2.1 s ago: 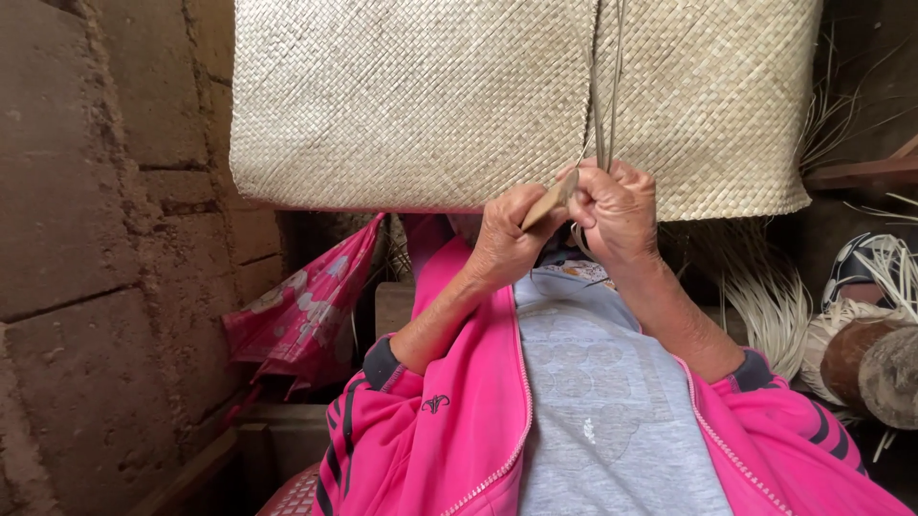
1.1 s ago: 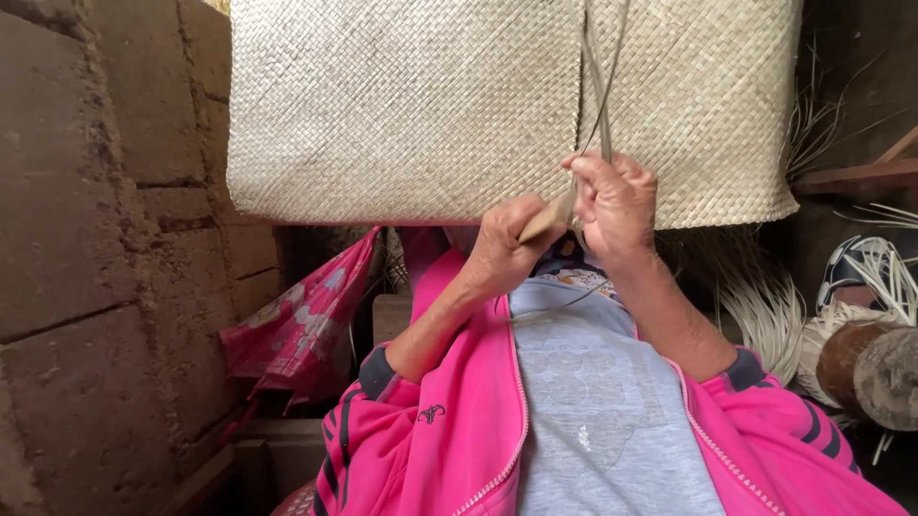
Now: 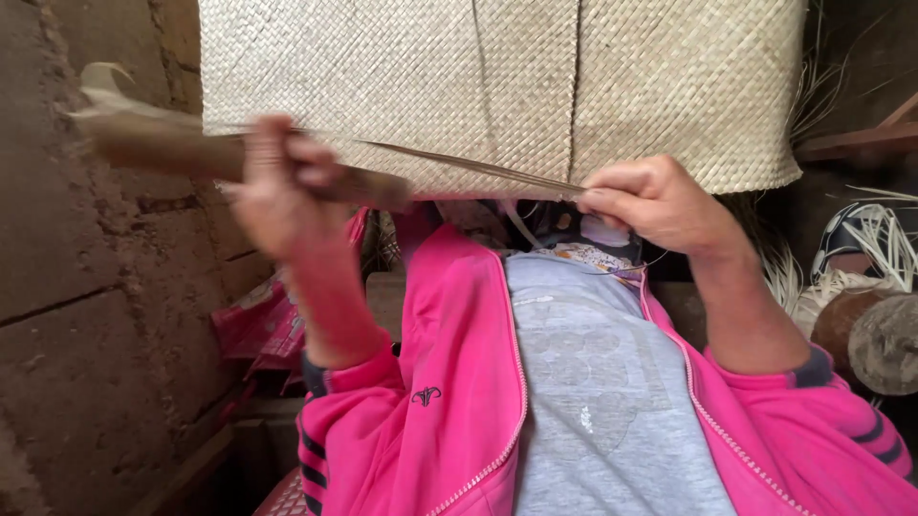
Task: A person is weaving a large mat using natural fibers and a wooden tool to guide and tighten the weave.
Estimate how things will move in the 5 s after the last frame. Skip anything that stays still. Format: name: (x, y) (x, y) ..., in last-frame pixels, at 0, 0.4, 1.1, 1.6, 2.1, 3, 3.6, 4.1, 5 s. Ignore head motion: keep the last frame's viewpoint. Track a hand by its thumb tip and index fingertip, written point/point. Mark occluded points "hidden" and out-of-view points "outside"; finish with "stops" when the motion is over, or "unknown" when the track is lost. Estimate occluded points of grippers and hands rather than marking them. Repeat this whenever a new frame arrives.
flat wooden scraping stick: (251, 159) (425, 185) (132, 169) (404, 310) (423, 172) (442, 224) (433, 229) (471, 208) (429, 58)
bunch of pale split fiber strips: (430, 158) (442, 138) (360, 130) (544, 121) (449, 159) (435, 145) (441, 151) (428, 117) (503, 130)
left hand: (274, 112)/(284, 129) (471, 178)/(467, 147) (54, 111)/(71, 100) (457, 292)/(443, 259) (469, 163)/(472, 175) (475, 227)/(495, 208) (452, 222)/(478, 209) (506, 181)/(500, 183) (444, 58)/(450, 76)
right hand: (584, 198)/(580, 215) (548, 194)/(548, 206) (612, 189)/(617, 204) (547, 47)/(544, 56) (544, 154)/(528, 182) (564, 200)/(559, 215) (559, 197)/(551, 207) (568, 182)/(560, 194) (704, 266)/(738, 283)

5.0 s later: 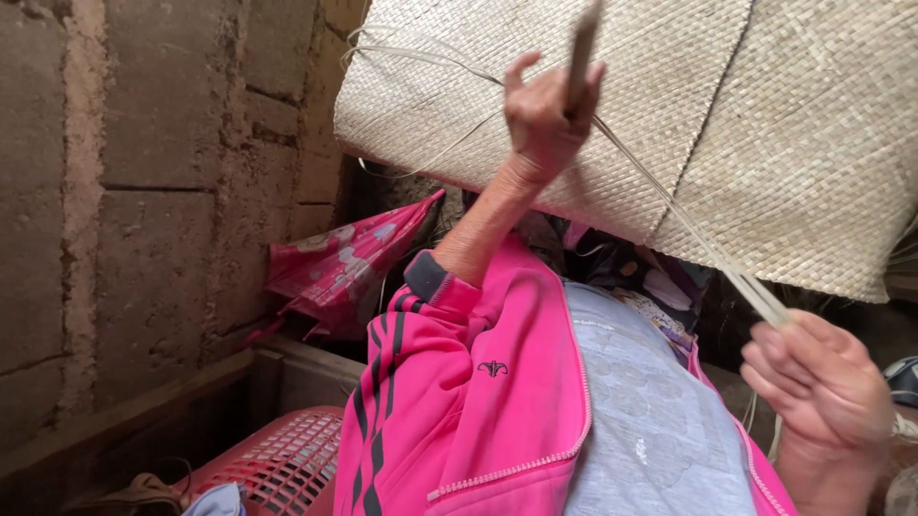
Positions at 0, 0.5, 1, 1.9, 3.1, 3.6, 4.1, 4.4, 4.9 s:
flat wooden scraping stick: (578, 72) (624, 105) (707, 186) (506, 42) (537, 318) (797, 287) outside (837, 240) (747, 351)
bunch of pale split fiber strips: (624, 155) (683, 206) (531, 157) (576, 165) (717, 214) (690, 278) (877, 460) hidden hidden
left hand: (595, 75)/(588, 94) (636, 136)/(612, 154) (690, 211)/(662, 209) (526, 49)/(502, 74) (610, 262)/(594, 260) unknown
right hand: (779, 341)/(811, 368) outside (651, 238)/(654, 249) (728, 309)/(724, 320) (793, 321)/(777, 360) outside/(795, 506) (856, 509)/(838, 510) (823, 477)/(843, 487) (695, 402)/(690, 403)

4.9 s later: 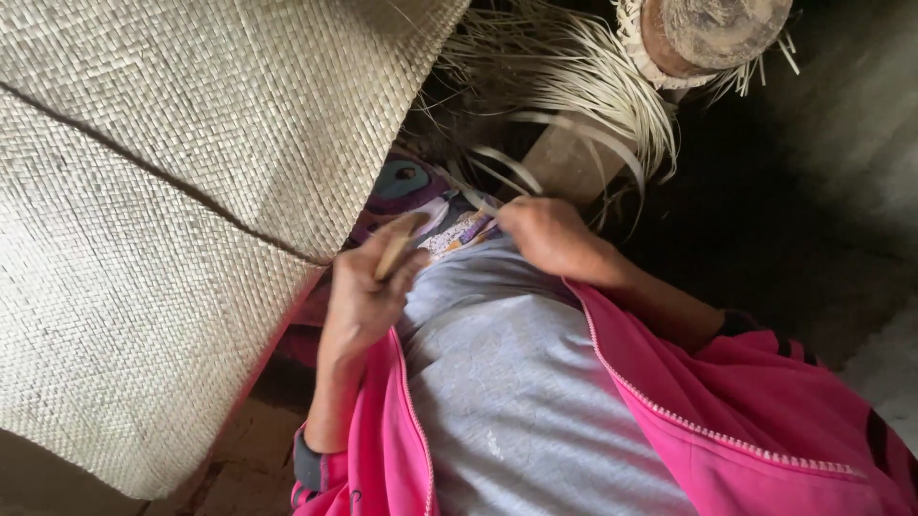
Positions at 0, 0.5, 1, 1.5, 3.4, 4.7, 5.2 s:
flat wooden scraping stick: (396, 249) (17, 477) (261, 333) (293, 275) hidden (233, 366) (199, 422)
bunch of pale split fiber strips: (495, 175) (341, 232) (290, 260) (323, 249) (169, 286) (78, 305) (101, 307)
left hand: (433, 256)/(428, 225) (49, 405)/(18, 416) (318, 313)/(308, 311) (343, 260)/(350, 278) outside (255, 338)/(255, 341) (213, 395)/(247, 384)
right hand: (510, 225)/(509, 231) (447, 222)/(452, 224) (81, 214)/(132, 224) (177, 178)/(215, 186) (377, 197)/(365, 203) (259, 282)/(259, 286) (273, 268)/(297, 274)

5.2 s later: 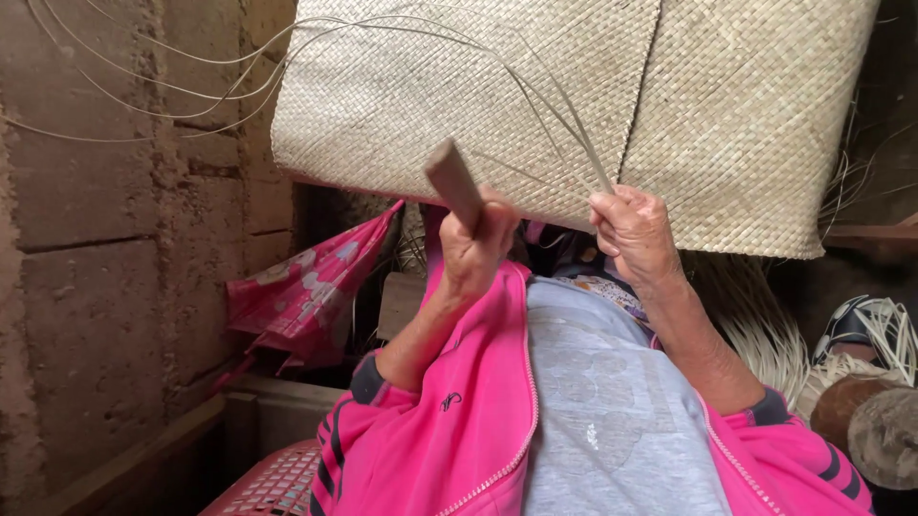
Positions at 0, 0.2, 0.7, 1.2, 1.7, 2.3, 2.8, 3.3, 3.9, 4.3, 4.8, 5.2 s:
flat wooden scraping stick: (460, 193) (628, 189) (646, 155) (596, 83) (486, 32) (448, 94) (501, 177) (523, 185) (524, 189) (532, 189) (471, 175) (481, 168)
bunch of pale split fiber strips: (502, 64) (412, 115) (413, 97) (470, 105) (533, 147) (543, 133) (534, 145) (515, 148) (497, 157) (496, 151) (513, 152) (514, 157)
left hand: (501, 199)/(515, 222) (617, 216)/(601, 188) (620, 188)/(602, 187) (578, 104)/(559, 125) (487, 39)/(471, 71) (469, 107)/(462, 136) (521, 194)/(497, 218) (524, 192)/(521, 188) (554, 203)/(552, 205) (556, 200)/(555, 206) (514, 177)/(516, 186) (532, 174)/(528, 188)
right hand: (589, 194)/(590, 215) (585, 216)/(588, 224) (599, 223)/(598, 247) (642, 263)/(636, 289) (709, 314)/(699, 334) (678, 260)/(668, 282) (664, 264)/(656, 287) (627, 266)/(636, 247) (536, 201)/(540, 193) (533, 203)/(536, 197) (546, 204)/(553, 191) (545, 184)/(550, 182)

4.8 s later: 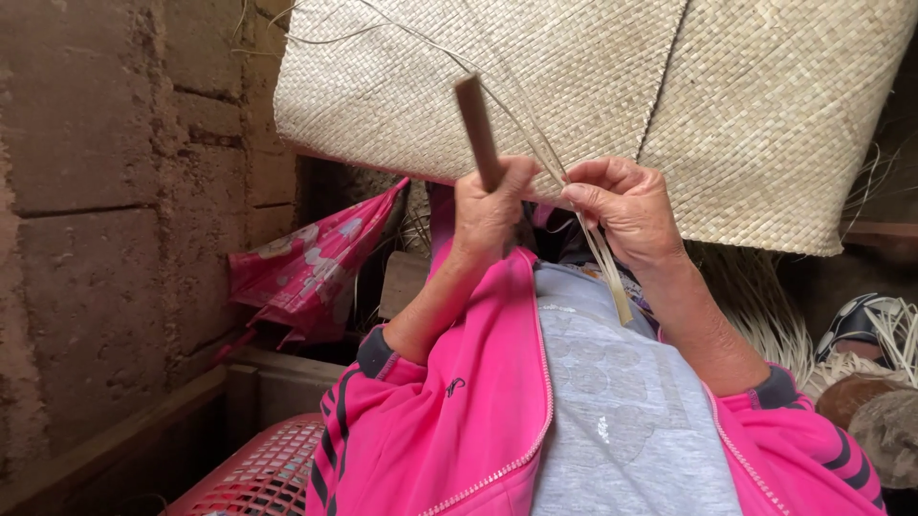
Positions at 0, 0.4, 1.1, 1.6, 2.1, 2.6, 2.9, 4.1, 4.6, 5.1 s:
flat wooden scraping stick: (485, 155) (495, 148) (459, 133) (440, 116) (431, 102) (418, 96) (409, 93) (684, 195) (673, 122) (603, 48)
bunch of pale split fiber strips: (531, 132) (530, 137) (531, 134) (534, 124) (529, 116) (520, 107) (517, 100) (519, 132) (534, 125) (587, 143)
left hand: (531, 159)/(531, 169) (548, 156)/(543, 171) (515, 132)/(510, 139) (496, 111)/(488, 120) (485, 93)/(477, 103) (469, 83)/(464, 92) (462, 79)/(456, 88) (663, 213)/(638, 202) (646, 152)/(625, 160) (587, 75)/(568, 104)
right hand: (562, 189)/(570, 175) (562, 168)/(568, 165) (580, 225)/(581, 225) (629, 266)/(631, 273) (705, 316)/(706, 327) (795, 290)/(799, 296) (600, 275)/(586, 259) (627, 222)/(623, 237) (668, 259)/(657, 279) (753, 333)/(738, 345)

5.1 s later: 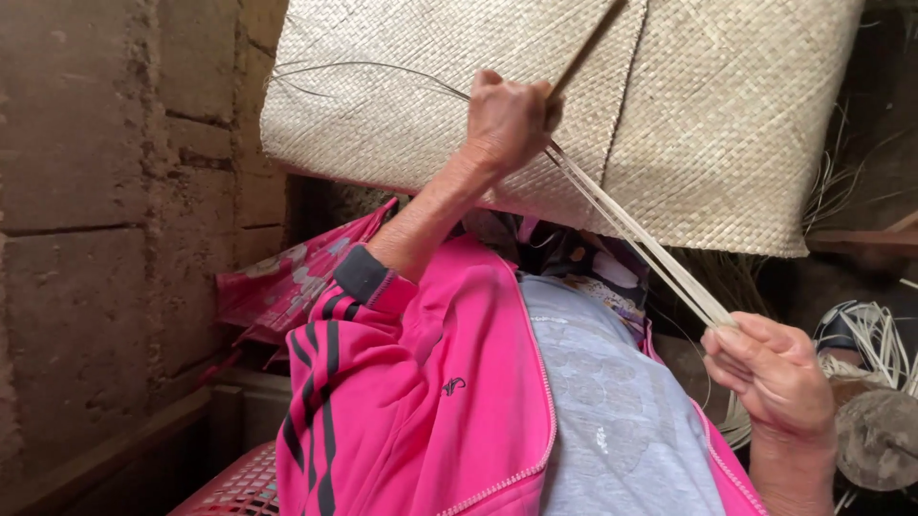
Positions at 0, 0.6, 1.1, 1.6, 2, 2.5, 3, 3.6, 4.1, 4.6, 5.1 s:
flat wooden scraping stick: (571, 72) (599, 166) (628, 263) (634, 207) (559, 83) outside (688, 234) (650, 108) (511, 22) (520, 61) (669, 264)
bunch of pale split fiber strips: (559, 158) (546, 171) (479, 66) (486, 75) (553, 108) (558, 140) (508, 103) (531, 118) (570, 151) (577, 112) (479, 79)
left hand: (557, 96)/(542, 123) outside/(371, 13) (642, 260)/(651, 236) (650, 200)/(648, 184) (580, 75)/(575, 75) outside/(442, 22) (690, 253)/(647, 239) (632, 134)/(614, 148) (517, 8)/(497, 47) (532, 80)/(528, 72) (687, 234)/(675, 231)
right hand: (722, 334)/(708, 346) (802, 391)/(798, 355) (655, 250)/(654, 269) (642, 233)/(637, 268) (673, 288)/(686, 322) (736, 368)/(751, 406) (645, 271)/(642, 282) (657, 285)/(647, 308) (729, 350)/(710, 360) (715, 304)/(696, 319) (665, 256)/(656, 266)

